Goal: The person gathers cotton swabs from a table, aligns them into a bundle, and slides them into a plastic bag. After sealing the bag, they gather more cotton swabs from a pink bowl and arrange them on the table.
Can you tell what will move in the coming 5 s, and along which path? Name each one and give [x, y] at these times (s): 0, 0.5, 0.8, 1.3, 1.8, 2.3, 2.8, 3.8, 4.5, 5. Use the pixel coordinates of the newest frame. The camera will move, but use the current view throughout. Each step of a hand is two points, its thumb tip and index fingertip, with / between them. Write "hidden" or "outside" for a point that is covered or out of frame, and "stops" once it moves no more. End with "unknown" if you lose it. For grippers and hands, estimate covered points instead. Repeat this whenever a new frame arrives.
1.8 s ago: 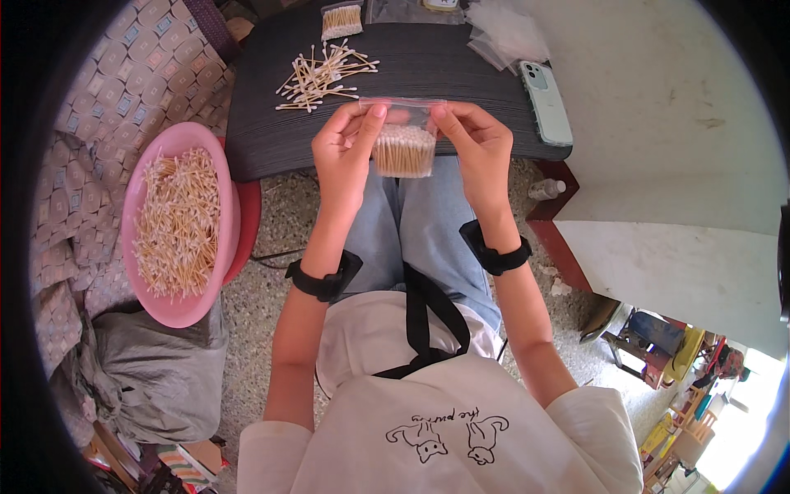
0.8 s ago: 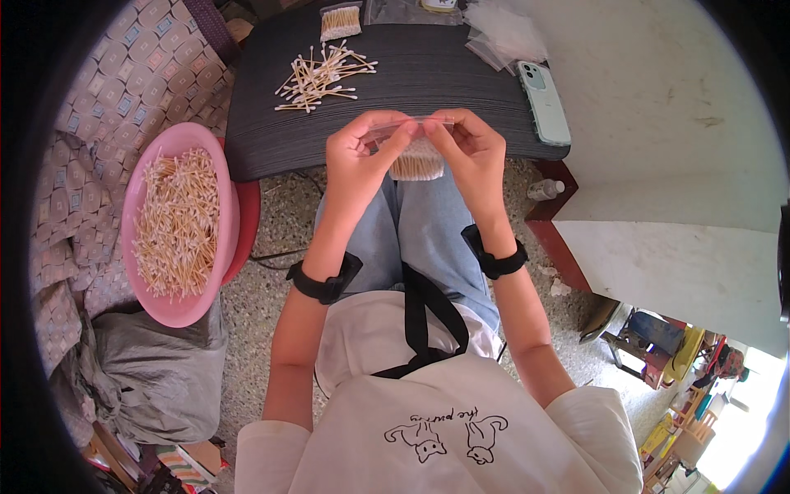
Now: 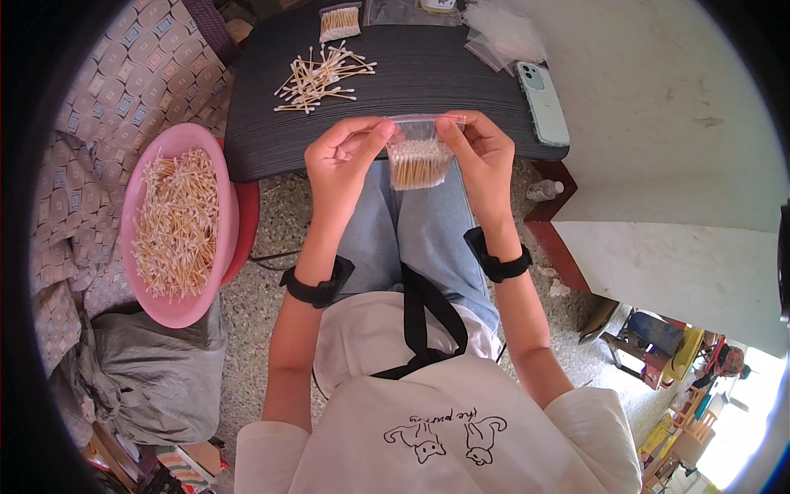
clear zip bag filled with cotton swabs: [418, 154] [414, 170] [410, 171] [414, 164] [411, 167] [412, 134] [412, 122] [410, 141] [445, 100] [392, 15]
left hand: [388, 129]/[386, 122] [406, 141]/[404, 128] [403, 142]/[401, 131] [415, 142]/[413, 133] [389, 126]/[397, 123] [402, 118]/[395, 99] [404, 112]/[408, 104] [392, 104]/[398, 122] [328, 109]/[342, 104] [320, 112]/[300, 90]
right hand: [440, 125]/[438, 118] [419, 138]/[419, 131] [423, 137]/[422, 129] [424, 137]/[424, 134] [435, 122]/[423, 127] [430, 120]/[427, 113] [418, 116]/[411, 110] [430, 112]/[429, 128] [443, 111]/[432, 115] [400, 14]/[401, 20]

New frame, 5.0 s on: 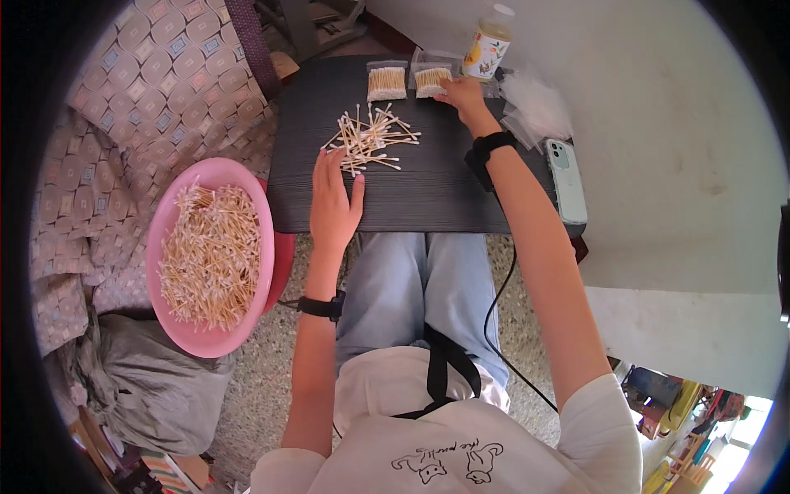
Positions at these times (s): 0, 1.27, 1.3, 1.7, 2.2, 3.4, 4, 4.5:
clear zip bag filled with cotton swabs: [432, 79] [415, 74] stops
empty clear zip bag: hidden hidden hidden [539, 117] [444, 179] [464, 190] [506, 162] [507, 169]
left hand: [360, 174]/[343, 149] [362, 177]/[339, 152] [364, 176]/[341, 151] [361, 174]/[340, 150] [442, 214]/[440, 189] [442, 205]/[440, 207] [377, 169]/[365, 137] [371, 165]/[351, 122]
right hand: [437, 76]/[438, 82] [526, 107]/[528, 90] [540, 117]/[541, 99] [551, 114]/[550, 108] [455, 215]/[452, 202] [475, 216]/[480, 210] [480, 191]/[483, 169] [372, 146]/[360, 119]

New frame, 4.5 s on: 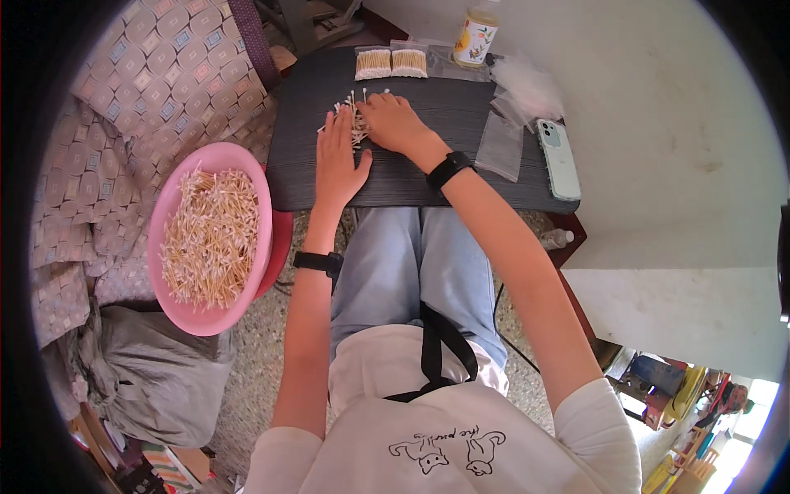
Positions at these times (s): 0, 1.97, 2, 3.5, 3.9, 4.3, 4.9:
bunch of loose cotton swabs: [359, 122] [411, 155] [410, 156] [407, 155] [403, 156] [415, 153] [417, 154]
left hand: [367, 148]/[347, 107] [405, 178]/[401, 134] [404, 179]/[401, 134] [376, 156]/[373, 131] [389, 155]/[392, 141] [367, 143]/[368, 133] [338, 172]/[301, 149]
right hand: [369, 130]/[356, 105] [420, 172]/[422, 139] [421, 171]/[423, 139] [424, 162]/[421, 146] [413, 165]/[407, 147] [426, 162]/[417, 146] [427, 165]/[418, 149]

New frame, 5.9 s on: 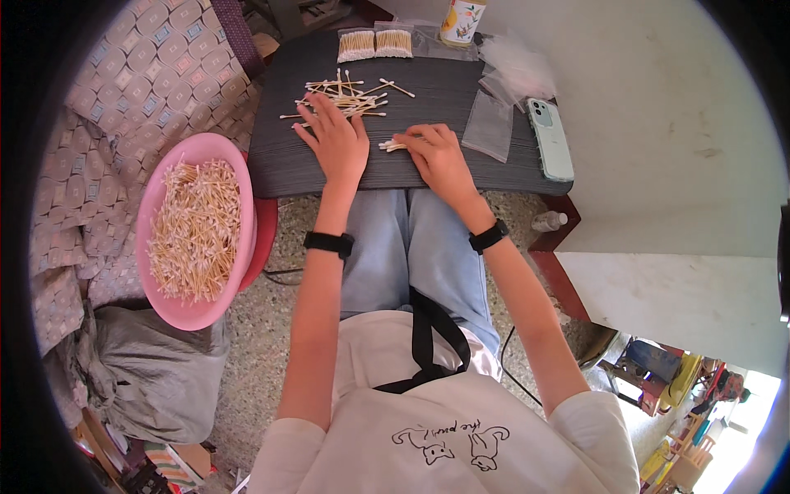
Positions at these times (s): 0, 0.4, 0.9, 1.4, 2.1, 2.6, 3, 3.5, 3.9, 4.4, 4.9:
bunch of loose cotton swabs: [396, 144] [407, 158] [404, 154] [407, 134] [401, 138] [403, 138] [406, 152] [407, 149] [405, 144] [410, 150] [405, 153]
left hand: [356, 112]/[318, 93] [401, 186]/[401, 146] [400, 175]/[394, 139] [399, 147]/[395, 127] [380, 148]/[381, 135] [401, 154]/[396, 121] [406, 172]/[404, 136] unknown
right hand: [410, 152]/[399, 138] [411, 173]/[409, 139] [409, 167]/[400, 136] [423, 139]/[416, 116] [419, 139]/[412, 120] [408, 147]/[406, 118] [410, 164]/[407, 134] [413, 167]/[411, 138] [426, 138]/[420, 123] [426, 138]/[422, 131] [424, 137]/[414, 130]

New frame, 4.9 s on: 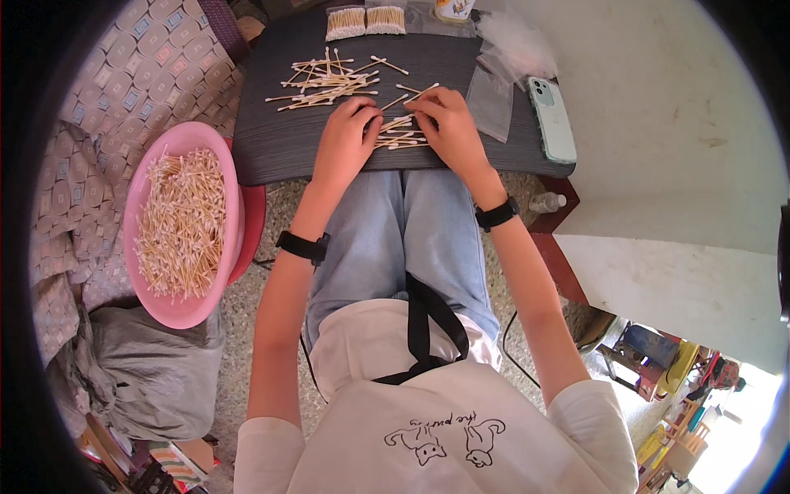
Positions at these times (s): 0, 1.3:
left hand: [381, 120]/[378, 109] [394, 115]/[390, 92]
right hand: [418, 116]/[408, 108] [433, 93]/[425, 91]

